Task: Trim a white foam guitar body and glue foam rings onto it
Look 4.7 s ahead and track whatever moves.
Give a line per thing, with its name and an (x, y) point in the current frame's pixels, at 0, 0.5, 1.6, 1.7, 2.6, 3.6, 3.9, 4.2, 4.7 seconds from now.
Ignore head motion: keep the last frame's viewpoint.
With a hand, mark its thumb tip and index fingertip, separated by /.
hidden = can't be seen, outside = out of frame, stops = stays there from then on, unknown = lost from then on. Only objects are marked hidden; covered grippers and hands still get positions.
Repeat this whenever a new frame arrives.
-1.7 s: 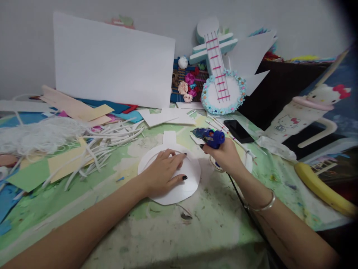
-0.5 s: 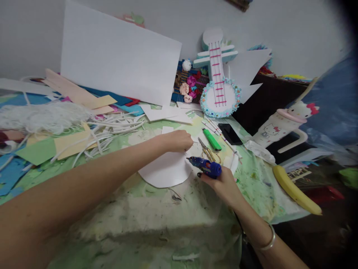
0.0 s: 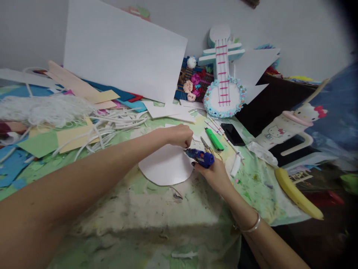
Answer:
blue hot glue gun: (203, 158) (203, 158) (213, 167) (217, 169) (252, 179) (254, 184) stops
thin white foam strip: hidden hidden (187, 152) (187, 152) (183, 147) (176, 141) (166, 141) stops
left hand: (183, 145)/(183, 150) (183, 144)/(186, 149) (183, 146)/(186, 151) (183, 147)/(185, 151) (182, 144)/(184, 146) (175, 138)/(180, 140) (151, 136)/(158, 139) (149, 138)/(155, 141) (148, 142)/(156, 146)
right hand: (196, 163)/(199, 164) (195, 163)/(196, 162) (205, 172)/(206, 170) (207, 174)/(209, 172) (254, 183)/(259, 178) (191, 151)/(182, 152) stops

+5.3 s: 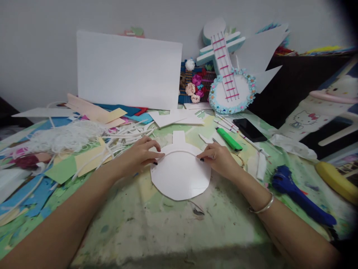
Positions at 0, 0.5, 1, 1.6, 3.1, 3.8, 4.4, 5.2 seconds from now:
thin white foam strip: (176, 150) (177, 150) (177, 150) (177, 150) (179, 149) (182, 150) (185, 151) (182, 150)
left hand: (156, 158)/(166, 157) (156, 164)/(161, 160) (160, 163)/(163, 161) (161, 161)/(167, 159) (173, 154)/(176, 150) (178, 159)/(181, 151) (178, 159)/(183, 150) (177, 157)/(178, 151)
right hand: (205, 157)/(196, 158) (205, 157)/(196, 158) (205, 157)/(196, 158) (205, 157)/(196, 158) (204, 157)/(189, 152) (203, 157)/(187, 153) (202, 157)/(191, 156) (201, 156)/(191, 157)

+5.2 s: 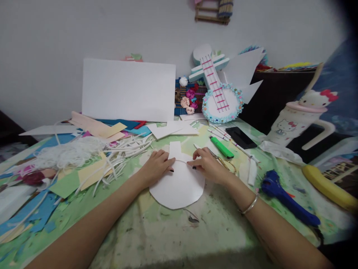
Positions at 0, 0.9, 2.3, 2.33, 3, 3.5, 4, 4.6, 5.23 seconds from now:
left hand: (173, 168)/(174, 161) (175, 177)/(169, 158) (178, 166)/(176, 161) (178, 166)/(176, 161) (177, 167)/(175, 161) (173, 167)/(172, 165) (150, 159)/(156, 154) (84, 175)/(89, 173) (164, 219)/(159, 216)
right hand: (195, 165)/(186, 167) (184, 174)/(186, 168) (183, 173)/(182, 162) (183, 173)/(182, 162) (184, 172)/(183, 161) (186, 170)/(185, 168) (200, 162)/(193, 151) (206, 158)/(200, 153) (162, 229)/(157, 225)

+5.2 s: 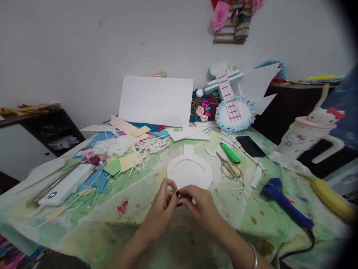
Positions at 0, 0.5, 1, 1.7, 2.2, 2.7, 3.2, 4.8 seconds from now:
thin white foam strip: hidden hidden hidden (145, 141) (193, 182) (190, 182) (191, 182) (188, 180)
left hand: (181, 192)/(177, 191) (169, 198)/(167, 193) unknown
right hand: (179, 199)/(176, 196) (192, 210)/(185, 215) (211, 200)/(206, 192) (209, 200)/(206, 193) (207, 187)/(201, 180) (201, 184)/(199, 177) (202, 185)/(198, 179) (283, 207)/(294, 207)

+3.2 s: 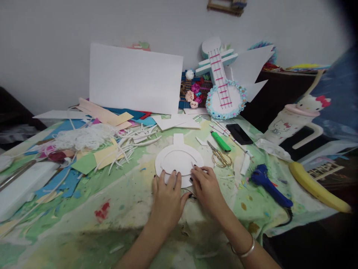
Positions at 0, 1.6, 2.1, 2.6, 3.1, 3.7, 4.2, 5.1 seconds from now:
blue hot glue gun: (266, 182) (266, 181) (292, 181) (336, 180) (199, 153) (185, 160) stops
left hand: (187, 190)/(181, 174) (193, 193)/(189, 172) (192, 191)/(186, 171) (192, 191)/(186, 172) (192, 192)/(186, 172) (190, 194)/(184, 175) (190, 195)/(179, 175) (184, 199)/(178, 176)
right hand: (195, 177)/(190, 172) (268, 190)/(276, 189) unknown

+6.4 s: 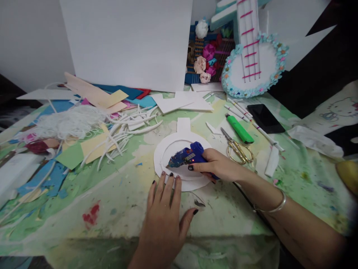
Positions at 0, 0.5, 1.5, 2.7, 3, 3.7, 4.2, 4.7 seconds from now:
blue hot glue gun: (191, 156) (201, 157) (202, 160) (205, 162) (209, 162) (212, 164) stops
right hand: (190, 167)/(206, 175) (201, 171)/(208, 173) (200, 174)/(217, 175) (204, 176)/(215, 177) (207, 175)/(217, 177) (209, 177)/(211, 179) (210, 178)/(204, 174) (208, 179)/(216, 186)

